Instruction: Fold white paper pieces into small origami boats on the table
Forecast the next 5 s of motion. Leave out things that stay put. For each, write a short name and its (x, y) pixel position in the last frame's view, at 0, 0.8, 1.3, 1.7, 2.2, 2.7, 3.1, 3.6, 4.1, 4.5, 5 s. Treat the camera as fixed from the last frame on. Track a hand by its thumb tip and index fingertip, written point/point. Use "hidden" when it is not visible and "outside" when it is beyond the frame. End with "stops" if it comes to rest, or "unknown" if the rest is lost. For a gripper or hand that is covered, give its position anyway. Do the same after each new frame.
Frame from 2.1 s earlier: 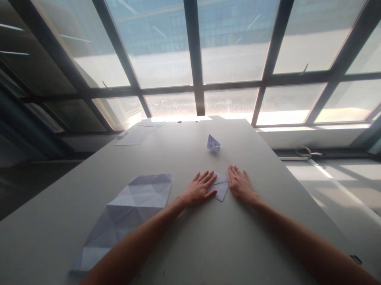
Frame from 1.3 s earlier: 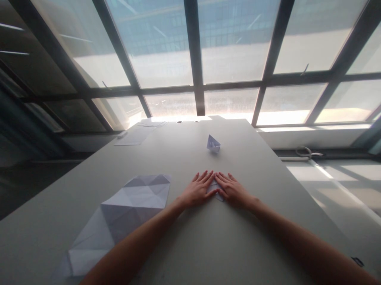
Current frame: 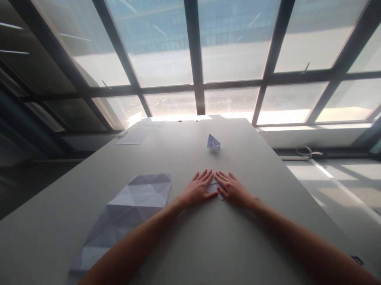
left hand: (217, 194)/(215, 173) (218, 194)/(215, 172) (218, 196)/(215, 172) (217, 195)/(216, 173) (212, 181)/(217, 177) (214, 191)/(216, 174) (216, 190)/(217, 175) (214, 184)/(217, 175) (214, 187)/(218, 177) (215, 187)/(219, 177) (210, 187)/(215, 176)
right hand: (218, 189)/(214, 175) (218, 193)/(214, 175) (218, 195)/(214, 174) (219, 192)/(215, 175) (222, 179)/(217, 178) (225, 187)/(215, 176) (213, 191)/(214, 176) (219, 180)/(220, 172) (228, 179)/(226, 168) (229, 178)/(226, 165) (221, 184)/(217, 172)

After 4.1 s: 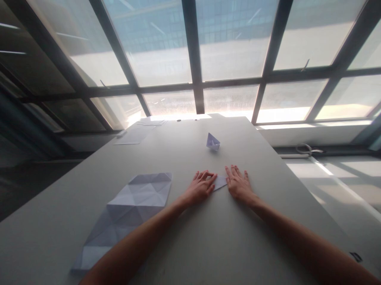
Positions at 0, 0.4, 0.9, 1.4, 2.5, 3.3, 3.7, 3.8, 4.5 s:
white folded origami paper: (219, 182) (220, 182) (214, 184) (214, 182) (217, 177) (211, 177) (211, 176) (212, 177) (216, 190)
left hand: (214, 186)/(218, 175) (215, 185)/(219, 175) (210, 186)/(214, 175) (218, 190)/(216, 183) (209, 178)/(212, 167) (214, 181)/(209, 173) (213, 180)/(210, 167) (213, 180)/(209, 164) (218, 185)/(212, 191)
right hand: (228, 178)/(226, 167) (229, 176)/(226, 163) (221, 183)/(217, 171) (220, 182)/(218, 171) (224, 175)/(223, 163) (216, 187)/(210, 179) (218, 184)/(212, 179) (218, 182)/(215, 172) (215, 180)/(217, 184)

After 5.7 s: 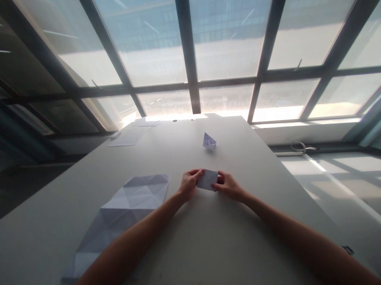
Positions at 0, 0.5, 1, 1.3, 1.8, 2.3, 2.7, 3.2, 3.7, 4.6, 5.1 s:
left hand: (205, 170)/(205, 173) (207, 173)/(208, 175) (204, 170)/(205, 173) (211, 178)/(212, 175) (211, 177)/(212, 177) (212, 179)/(212, 178) (210, 176)/(212, 178) stops
right hand: (211, 187)/(210, 180) (211, 182)/(213, 184) (211, 185)/(214, 190) (212, 182)/(214, 188) (210, 183)/(215, 189) stops

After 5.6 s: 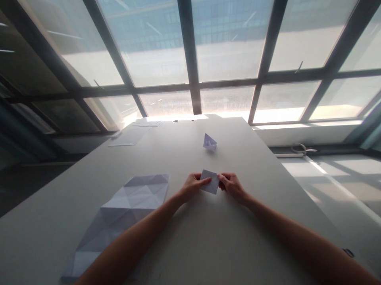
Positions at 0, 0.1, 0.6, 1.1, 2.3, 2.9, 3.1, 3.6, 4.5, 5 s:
white folded origami paper: (210, 182) (210, 182) (211, 184) (212, 176) (213, 185) (213, 190) (213, 189) (211, 179) (208, 171) (211, 182)
left hand: (211, 179)/(212, 182) (211, 179)/(212, 182) (213, 181)/(212, 185) (213, 181)/(212, 182) (214, 182)/(212, 186) (213, 178)/(211, 187) (213, 177)/(212, 186) (202, 168)/(206, 172) (203, 170)/(202, 165) (212, 180)/(213, 178)
right hand: (217, 174)/(220, 186) (218, 174)/(220, 185) (215, 179)/(220, 187) (219, 173)/(220, 181) (214, 181)/(215, 183) (214, 178)/(217, 187) (215, 178)/(217, 187) (221, 170)/(222, 180) (223, 168)/(223, 172) (212, 183)/(217, 190)

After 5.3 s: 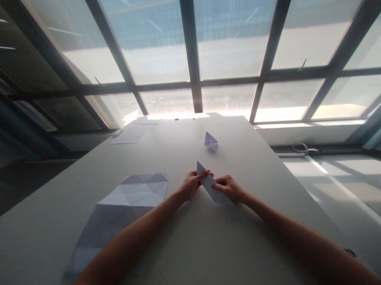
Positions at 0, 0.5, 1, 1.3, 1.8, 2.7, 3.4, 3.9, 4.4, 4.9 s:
white folded origami paper: (212, 185) (212, 185) (209, 177) (205, 174) (207, 170) (213, 181) (200, 171) (204, 170) (204, 170) (212, 182)
left hand: (208, 172)/(210, 174) (203, 167)/(207, 167) (210, 174)/(212, 175) (200, 165)/(201, 166) (207, 171)/(209, 174) (212, 177)/(213, 178) (194, 161)/(194, 162) (189, 158)/(190, 157) (205, 173)/(204, 161) (213, 180)/(214, 177)
right hand: (212, 186)/(217, 192) (214, 185)/(218, 192) (211, 189)/(213, 193) (211, 188)/(213, 193) (211, 184)/(214, 191) (212, 181)/(217, 190) (215, 176)/(215, 188) (217, 179)/(218, 189) (210, 189)/(215, 192) (217, 178)/(220, 182)

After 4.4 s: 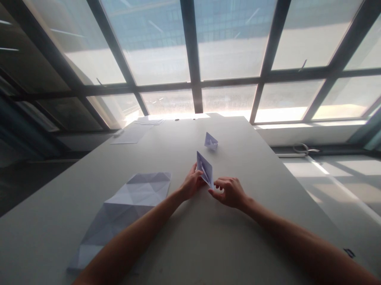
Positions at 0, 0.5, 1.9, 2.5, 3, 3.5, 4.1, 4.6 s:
white folded origami paper: (205, 170) (212, 182) (215, 185) (216, 182) (215, 178) (219, 176) (218, 178) (213, 178)
left hand: (205, 174)/(205, 162) (213, 180)/(215, 177) (215, 177)/(217, 180) (213, 178)/(215, 174) (213, 178)/(214, 175) (208, 173)/(208, 170) (208, 174)/(212, 178) (199, 169)/(201, 172)
right hand: (211, 189)/(216, 193) (217, 179)/(220, 182) (218, 179)/(219, 178) (219, 176)/(217, 174) (219, 175)/(221, 175) (226, 179)/(227, 176) (222, 171)/(226, 177) (209, 168)/(217, 174)

